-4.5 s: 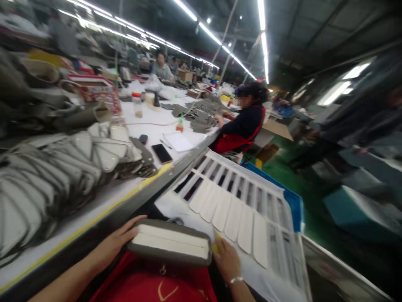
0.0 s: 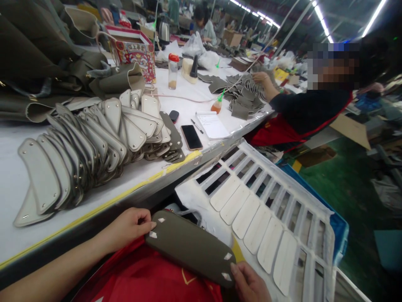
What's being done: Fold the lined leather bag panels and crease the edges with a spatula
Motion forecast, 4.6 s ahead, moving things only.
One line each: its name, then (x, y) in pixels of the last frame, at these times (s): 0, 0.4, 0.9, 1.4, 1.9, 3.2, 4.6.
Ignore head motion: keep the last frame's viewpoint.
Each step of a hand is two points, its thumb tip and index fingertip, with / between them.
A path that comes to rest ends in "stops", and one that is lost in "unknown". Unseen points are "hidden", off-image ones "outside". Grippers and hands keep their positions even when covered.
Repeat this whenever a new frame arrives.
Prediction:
right hand: (233, 264)/(236, 282) (238, 272)/(239, 285) (240, 276)/(240, 286) (242, 279)/(244, 290) (243, 277)/(245, 289) (154, 257)/(171, 214) (154, 251)/(163, 218)

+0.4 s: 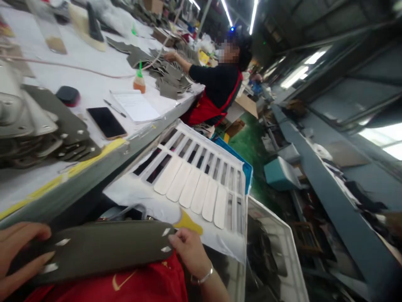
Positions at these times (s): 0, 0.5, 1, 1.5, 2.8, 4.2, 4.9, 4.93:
olive leather bag with oblong base: (107, 250) (110, 243) (114, 244) (114, 242) (107, 245) (105, 244) (119, 246) (121, 245)
right hand: (172, 236)/(175, 245) (174, 238)/(176, 245) (175, 240)/(178, 247) (177, 237)/(179, 245) (42, 291)/(74, 223) (41, 285)/(58, 235) (156, 240)/(161, 215) (155, 242)/(161, 216)

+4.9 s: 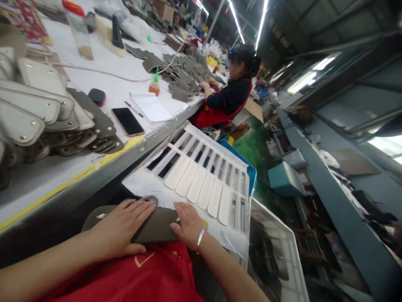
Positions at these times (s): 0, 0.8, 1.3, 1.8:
left hand: (142, 248)/(156, 208) (139, 248)/(152, 210) (135, 244)/(144, 225) (102, 263)/(118, 235)
right hand: (170, 225)/(174, 204) (153, 249)/(153, 218) (148, 252)/(147, 223) (149, 260)/(147, 235)

